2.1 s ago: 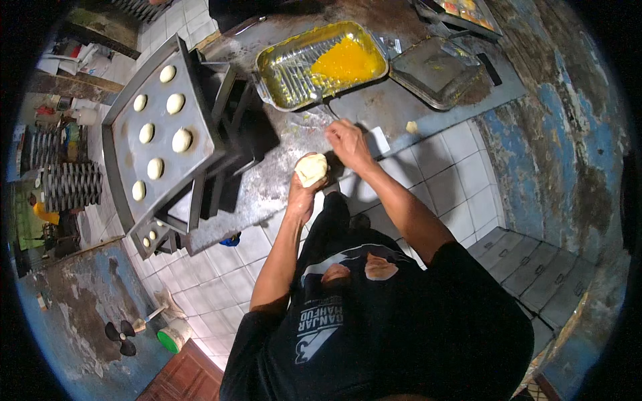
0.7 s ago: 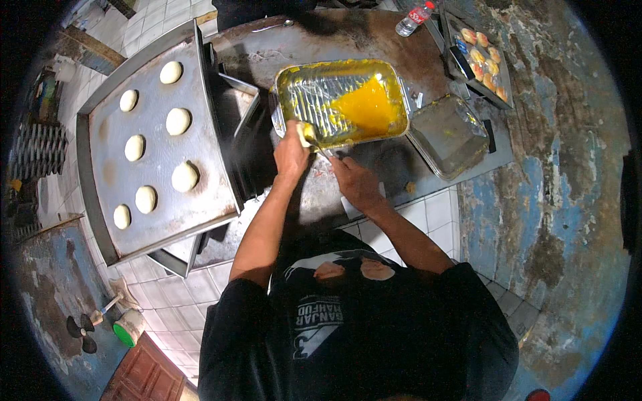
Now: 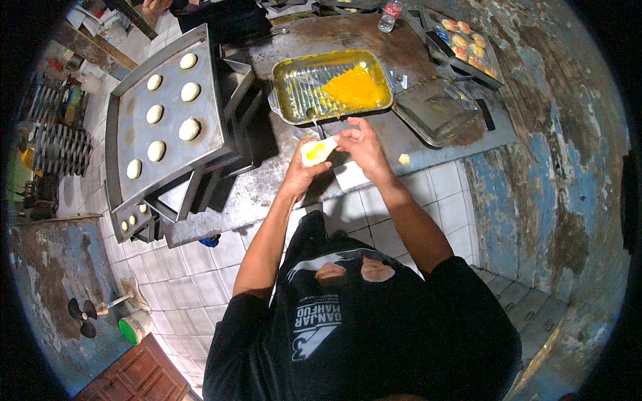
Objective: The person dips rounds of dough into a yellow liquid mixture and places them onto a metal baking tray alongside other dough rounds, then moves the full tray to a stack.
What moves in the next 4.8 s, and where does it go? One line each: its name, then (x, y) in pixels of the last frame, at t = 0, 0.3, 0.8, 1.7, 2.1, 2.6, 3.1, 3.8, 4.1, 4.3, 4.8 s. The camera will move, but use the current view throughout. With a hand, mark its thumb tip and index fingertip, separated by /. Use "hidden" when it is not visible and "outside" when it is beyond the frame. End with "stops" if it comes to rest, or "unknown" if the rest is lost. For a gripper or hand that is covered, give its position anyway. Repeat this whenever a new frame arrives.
square metal baking tray: (166, 118) (166, 118) (166, 118) (166, 118) (166, 118) (166, 118) (166, 118) (169, 115) (168, 119) (168, 118) (146, 143)
round of dough: (317, 151) (322, 175) (343, 216) (230, 254) (122, 220) (122, 140) (123, 139) (125, 138) (125, 138) (125, 138) (111, 166)
left hand: (329, 167)/(319, 144) (343, 179)/(327, 161) (353, 205)/(347, 181) (207, 221)/(231, 184) (123, 198)/(139, 172) (109, 222)/(107, 214) (114, 225)/(109, 218) (122, 169)/(125, 173) (121, 180)/(128, 189) (124, 181)/(129, 189) (114, 209)/(121, 213)
right hand: (335, 140)/(343, 122) (348, 173)/(349, 148) (352, 198)/(365, 164) (235, 251)/(234, 220) (139, 188)/(141, 187) (134, 136)/(133, 119) (122, 129)/(130, 113) (237, 173)/(239, 169) (252, 171)/(257, 160) (223, 192)/(226, 180) (175, 245)/(175, 234)

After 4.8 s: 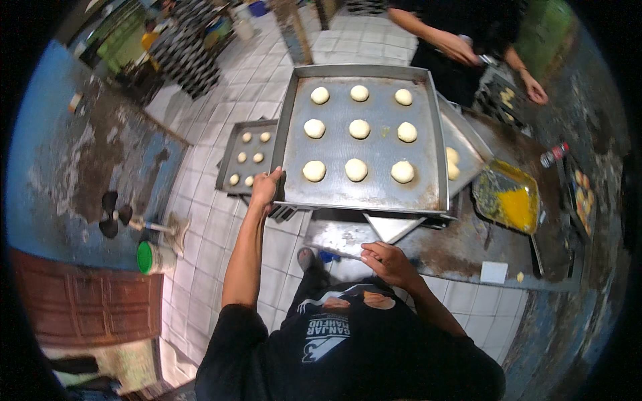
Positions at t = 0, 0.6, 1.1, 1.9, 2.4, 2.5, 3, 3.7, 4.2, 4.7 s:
square metal baking tray: (359, 138) (249, 146) (270, 162) (261, 167) stops
metal spoon: (488, 233) (488, 233) (488, 233) (488, 233) (488, 233) (488, 233) (488, 233) (488, 233) (487, 225) (504, 201)
round of dough: (314, 128) (216, 158) (247, 176) (238, 172) stops
round of dough: hidden (449, 156) (449, 156) (449, 156) (517, 169) (519, 195) (475, 296) (478, 286) (470, 252) (487, 208)
left hand: (277, 168)/(280, 178) (219, 196)/(223, 201) (253, 208)/(254, 210) (279, 189)/(271, 177) (382, 225)/(383, 211) (407, 239)/(409, 225) (475, 272)/(472, 285) (485, 288)/(479, 273) (482, 260)/(478, 243) (495, 215)/(491, 195)
right hand: (364, 260)/(364, 248) (276, 235)/(281, 226) (280, 235)/(286, 232) (459, 151)/(462, 143) (522, 165)/(519, 155) (525, 187)/(522, 177) (470, 290)/(468, 283) (493, 261)/(489, 258) (486, 232)/(482, 235) (505, 211)/(504, 213)

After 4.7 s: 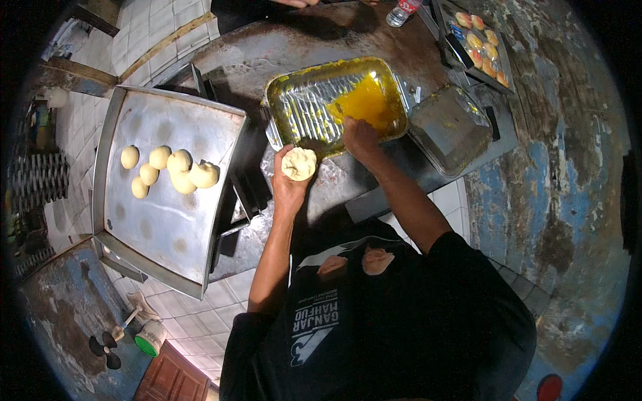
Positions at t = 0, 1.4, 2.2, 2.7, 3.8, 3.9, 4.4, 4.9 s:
metal spoon: (339, 116) (341, 171) stops
round of dough: (298, 163) (341, 189) (355, 237) (298, 263) (175, 244) stops
round of dough: (204, 174) (204, 174) (204, 174) (204, 174) (204, 174) (204, 174) (255, 220) (357, 246)
left hand: (313, 167)/(293, 145) (363, 199)/(345, 182) (389, 245)/(380, 237) (311, 292)/(309, 258) (182, 306)/(169, 298) (177, 304)/(166, 294) (228, 262)/(224, 241) (348, 252)/(355, 250)
right hand: (348, 126)/(350, 128) (364, 201)/(357, 180) (393, 251)/(392, 221) (331, 298)/(323, 282) (162, 230)/(163, 217) (163, 184)/(170, 173) (251, 241)/(247, 223) (367, 263)/(361, 246)

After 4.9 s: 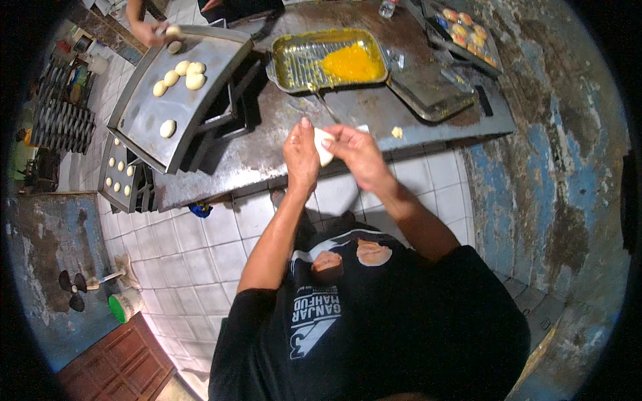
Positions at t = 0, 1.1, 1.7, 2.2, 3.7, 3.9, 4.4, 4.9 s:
metal spoon: (323, 104) (335, 66) (316, 74) (331, 90) (334, 100) stops
round of dough: (322, 146) (293, 86) (293, 79) (294, 91) (296, 167) (272, 153) (163, 139) hidden
left hand: (303, 122)/(314, 132) (298, 85)/(292, 71) (301, 75)/(290, 69) (303, 99)/(295, 81) (314, 156)/(296, 135) (253, 140)/(268, 128) (136, 151)/(140, 139) (124, 193)/(127, 187)
right hand: (324, 142)/(321, 130) (342, 81)/(343, 81) (326, 78)/(324, 77) (339, 101)/(340, 93) (313, 159)/(294, 130) (274, 157)/(275, 123) (151, 129)/(156, 132) (150, 129)/(147, 118)

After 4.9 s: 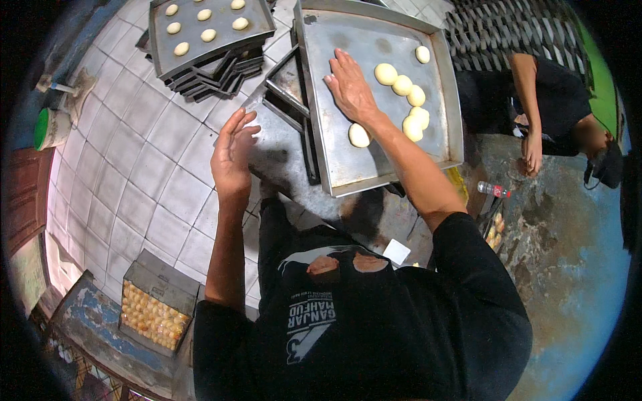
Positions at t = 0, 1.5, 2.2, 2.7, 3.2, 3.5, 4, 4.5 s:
metal spoon: (422, 229) (422, 229) (416, 213) (428, 198) (432, 196) (423, 207) (415, 219) (415, 219)
round of dough: (385, 74) (406, 254) (405, 226) (424, 191) (424, 181) (418, 187) (412, 232) (412, 262)
left hand: (247, 130)/(243, 111) (423, 245)/(416, 251) (413, 243)/(419, 229) (433, 204)/(436, 190) (433, 192)/(434, 178) (422, 196)/(431, 184) (415, 256)/(428, 237) (421, 285)/(424, 270)
right hand: (327, 79)/(333, 59) (421, 269)/(422, 259) (413, 225)/(414, 224) (429, 205)/(427, 205) (438, 211)/(436, 205) (425, 230)/(432, 220) (432, 238)/(437, 229) (426, 284)/(444, 275)

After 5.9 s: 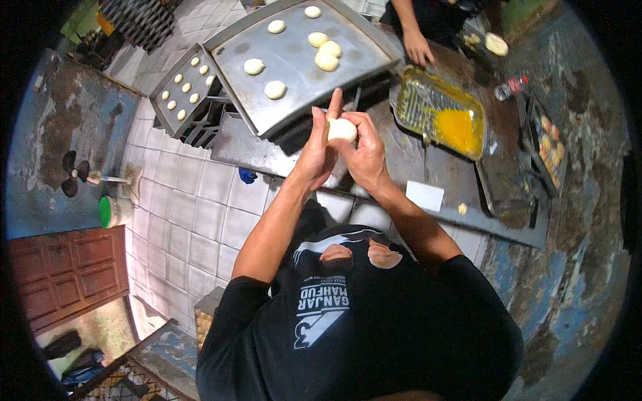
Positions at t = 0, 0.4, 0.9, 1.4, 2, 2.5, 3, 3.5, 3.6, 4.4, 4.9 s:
metal spoon: (424, 155) (424, 155) (424, 155) (424, 155) (424, 155) (424, 155) (424, 155) (451, 149) (457, 137) (442, 120) (431, 135)
round of dough: (341, 130) (263, 85) (249, 64) (239, 49) stops
round of dough: (318, 39) (318, 39) (318, 39) (318, 39) (334, 76) (407, 184) (386, 187) (401, 132) (409, 126) (401, 114) (400, 116)
left hand: (324, 109)/(342, 95) (233, 68)/(245, 61) (196, 98)/(191, 92) (204, 93)/(199, 82) (302, 64)/(320, 63) (412, 160)/(417, 176) (396, 194)/(397, 186) (414, 140)/(416, 123) (420, 132)/(418, 102) (415, 118)/(412, 106) (406, 122)/(408, 109)
right hand: (331, 141)/(342, 117) (247, 62)/(242, 74) (237, 57)/(237, 47) (251, 20)/(255, 23) (319, 67)/(321, 52) (420, 193)/(424, 178) (403, 185)/(408, 178) (443, 161)/(445, 161) (457, 153)/(457, 152) (445, 136)/(442, 142) (432, 158)/(435, 150)

